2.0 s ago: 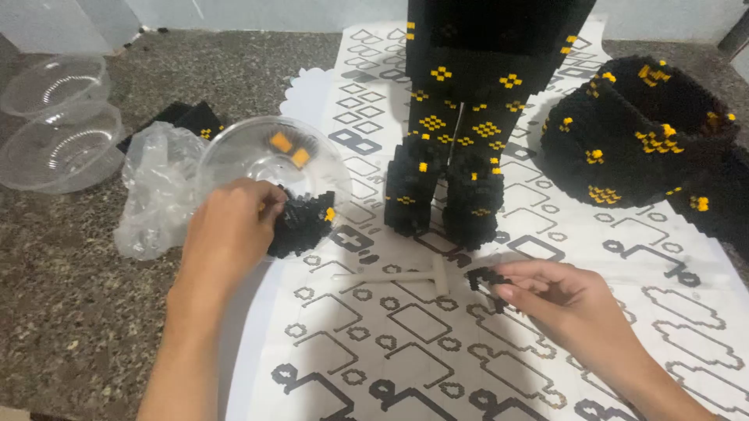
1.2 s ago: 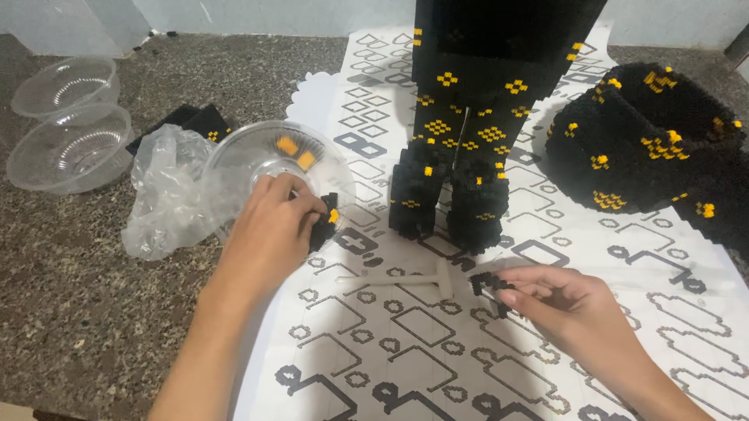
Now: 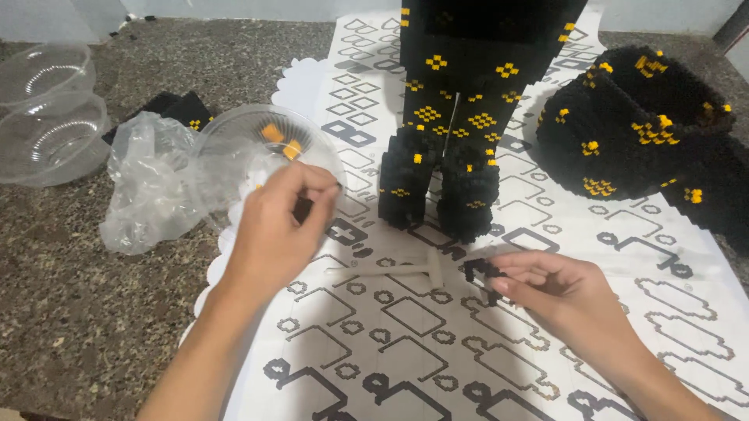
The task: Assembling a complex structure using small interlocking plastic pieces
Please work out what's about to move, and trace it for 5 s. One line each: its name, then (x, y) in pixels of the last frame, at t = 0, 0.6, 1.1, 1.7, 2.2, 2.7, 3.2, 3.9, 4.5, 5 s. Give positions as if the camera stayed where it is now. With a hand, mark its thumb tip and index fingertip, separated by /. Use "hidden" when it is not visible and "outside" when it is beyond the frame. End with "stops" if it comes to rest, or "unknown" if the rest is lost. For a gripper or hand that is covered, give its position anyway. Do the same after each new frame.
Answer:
tiny black brick: (338, 187) (404, 227) (405, 226) (408, 232) (419, 245) (444, 267) (470, 271) hidden hidden hidden
left hand: (329, 191)/(332, 195) (384, 234)/(402, 230) (389, 234)/(400, 231) (391, 237)/(403, 233) (407, 250)/(420, 241) (437, 272)/(445, 268) (463, 274)/(466, 265) (473, 292)/(468, 270) (470, 283)/(472, 268) (468, 278)/(471, 266)
right hand: (497, 287)/(488, 267) (502, 282)/(491, 260) (501, 281)/(487, 263) (497, 287)/(485, 266) (493, 288)/(483, 269) (485, 291)/(473, 271) (488, 286)/(474, 264) (487, 285)/(475, 259) (491, 284)/(480, 261) (491, 288)/(487, 268)

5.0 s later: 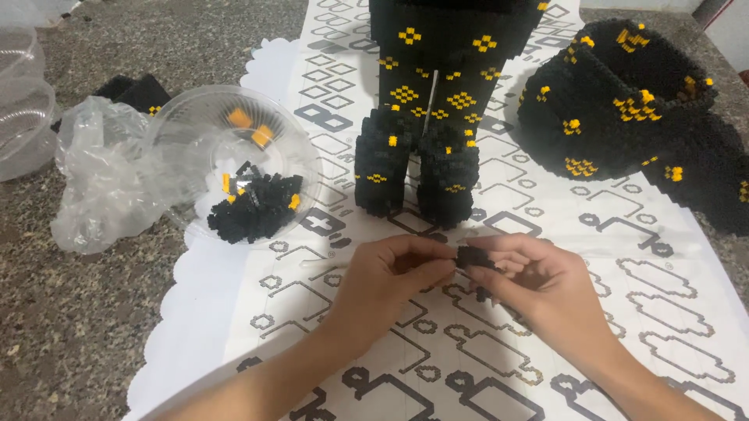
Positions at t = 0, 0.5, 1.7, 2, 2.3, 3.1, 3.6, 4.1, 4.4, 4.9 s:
left hand: (450, 267)/(453, 254) (449, 268)/(453, 259) (448, 269)/(451, 263) (447, 270)/(447, 263) (443, 269)/(447, 261) (448, 274)/(452, 264) (451, 278)/(452, 269) (451, 278)/(453, 271) (450, 278)/(449, 272) (449, 280)/(441, 269)
right hand: (474, 275)/(470, 255) (474, 276)/(467, 250) (474, 277)/(466, 243) (473, 280)/(463, 244) (481, 277)/(462, 241) (485, 276)/(467, 254) (485, 274)/(462, 249) (488, 277)/(464, 249) (485, 279)/(460, 253) (484, 282)/(457, 252)

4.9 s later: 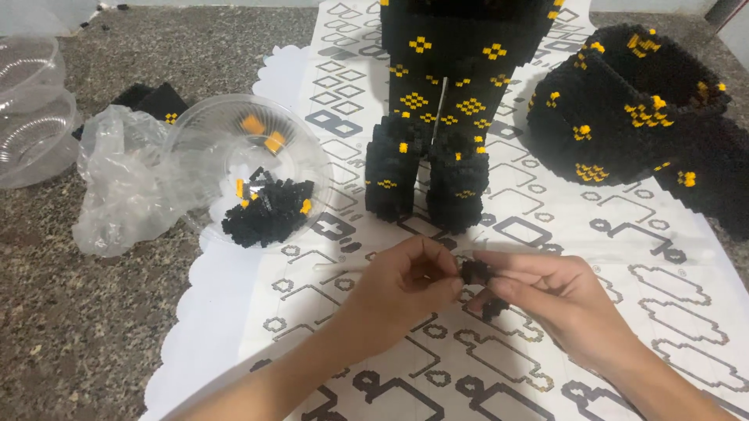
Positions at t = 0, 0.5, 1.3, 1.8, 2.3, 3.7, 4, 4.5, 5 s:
small curved black brick assembly: (477, 277) (482, 275) (478, 275) (477, 274) (476, 275) (478, 280) (479, 283) (474, 283) (465, 302)
left hand: (460, 285)/(451, 275) (461, 285)/(454, 270) (459, 280)/(470, 255) (459, 277)/(466, 254) (456, 281)/(468, 259) (458, 282)/(459, 269) (457, 290)/(460, 273) (454, 292)/(469, 266) (410, 268)/(414, 262)
right hand: (495, 287)/(468, 257) (499, 282)/(471, 258) (496, 282)/(469, 244) (495, 278)/(475, 255) (493, 280)/(480, 252) (487, 291)/(464, 265) (491, 295)/(468, 273) (483, 287)/(475, 280) (473, 302)/(464, 288)

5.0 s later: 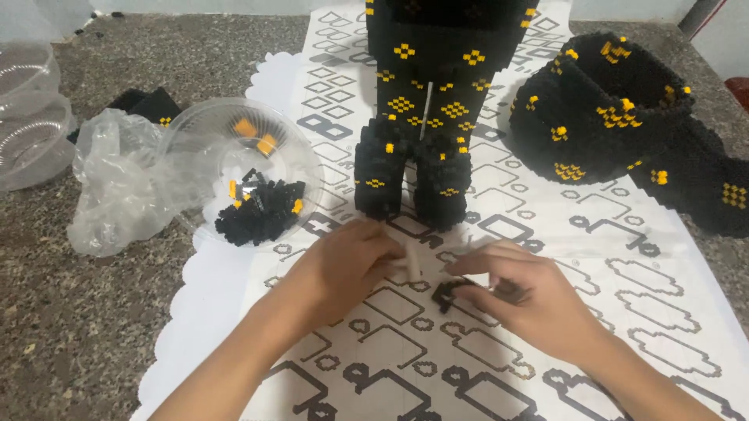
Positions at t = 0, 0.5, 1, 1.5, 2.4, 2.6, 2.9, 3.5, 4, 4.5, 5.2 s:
small curved black brick assembly: (448, 292) (447, 298) (439, 304) (438, 307) (449, 294) (450, 295) (451, 301) (448, 310) (437, 306) (437, 301) (444, 300)
small white plastic hammer: (401, 261) (424, 262) (435, 276) (437, 279) (456, 310) (455, 310) (451, 311) (445, 303) (445, 275) (445, 273) (435, 290)
left hand: (397, 262)/(401, 257) (417, 267)/(422, 261) (425, 278)/(435, 275) (433, 281)/(432, 288) (451, 318)/(457, 315) (448, 319)/(451, 309) (440, 317)/(447, 314) (443, 310)/(436, 315) (438, 285)/(456, 271) (439, 278)/(434, 288) (429, 299)/(423, 309)
right hand: (456, 292)/(447, 279) (462, 290)/(457, 276) (461, 294)/(448, 289) (464, 323)/(443, 283) (456, 327)/(440, 264) (458, 327)/(440, 264) (456, 326)/(437, 264) (459, 334)/(442, 265) (467, 304)/(455, 283) (465, 304)/(446, 258) (465, 301)/(449, 262)

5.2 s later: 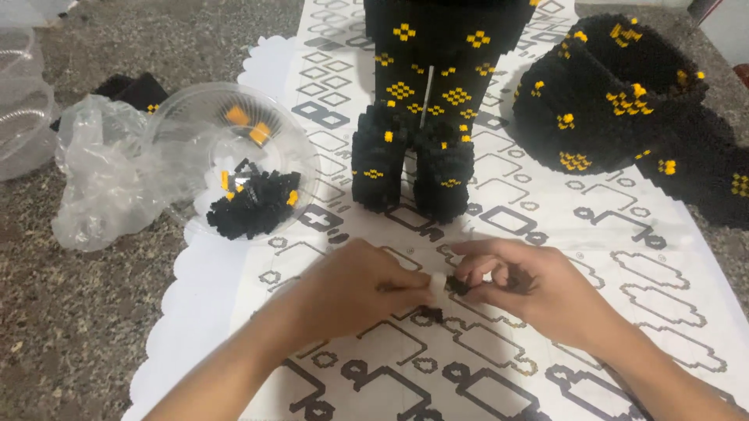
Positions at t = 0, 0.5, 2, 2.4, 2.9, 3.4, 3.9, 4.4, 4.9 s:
small curved black brick assembly: (445, 295) (449, 283) (446, 281) (437, 252) (429, 260) (438, 273) (439, 277) (440, 278) (445, 274)
small white plastic hammer: (435, 285) (453, 305) hidden hidden hidden (320, 241) stops
left hand: (429, 295)/(423, 304) (450, 313)/(455, 318) (432, 263)/(435, 252) (424, 252)/(426, 255) (418, 253)/(417, 260) (430, 267)/(432, 272) (431, 272)/(433, 278) (431, 272)/(434, 275) (366, 223)/(386, 215)
right hand: (467, 297)/(450, 255) (470, 292)/(452, 269) (476, 285)/(468, 250) (484, 267)/(478, 233) (484, 268)/(475, 244) (476, 273)/(459, 251) (477, 260)/(462, 271) (469, 280)/(457, 275) (473, 275)/(454, 254)

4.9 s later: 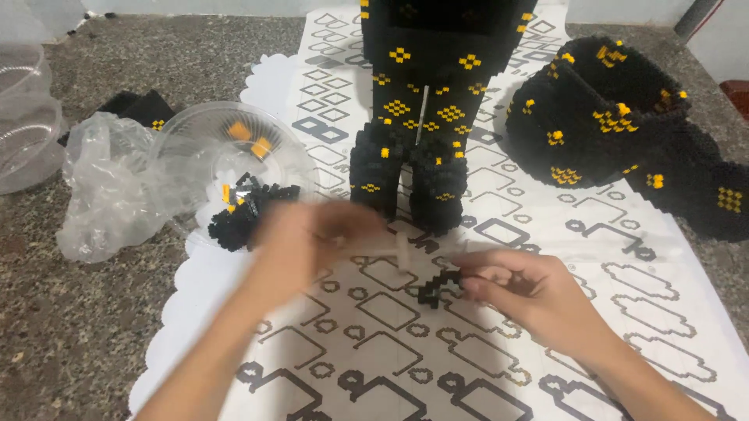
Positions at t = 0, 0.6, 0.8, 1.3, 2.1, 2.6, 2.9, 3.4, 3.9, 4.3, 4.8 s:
small curved black brick assembly: (440, 285) (452, 267) (455, 270) (454, 264) (447, 265) (441, 283) (466, 267) (462, 269) (454, 301) (444, 300) (443, 299)
tiny black brick: hidden hidden hidden (274, 153) (426, 268) (433, 271) (434, 266) (440, 271) (442, 277) stops
left hand: (364, 236)/(383, 228) (238, 183)/(244, 169) (241, 186)/(253, 172) (261, 169)/(271, 154) (422, 270)/(423, 274) (428, 272)/(429, 278) (426, 272)/(442, 259) (436, 281)/(440, 252) (436, 284)/(438, 271) (433, 281)/(444, 269) (433, 281)/(437, 267)
right hand: (468, 286)/(449, 266) (484, 267)/(463, 253) (486, 266)/(466, 251) (489, 264)/(470, 251) (479, 269)/(460, 252) (461, 288)/(447, 318) (481, 262)/(456, 269) (476, 268)/(465, 273) (461, 283)/(448, 266) (461, 288)/(446, 270) (459, 289)/(444, 270)

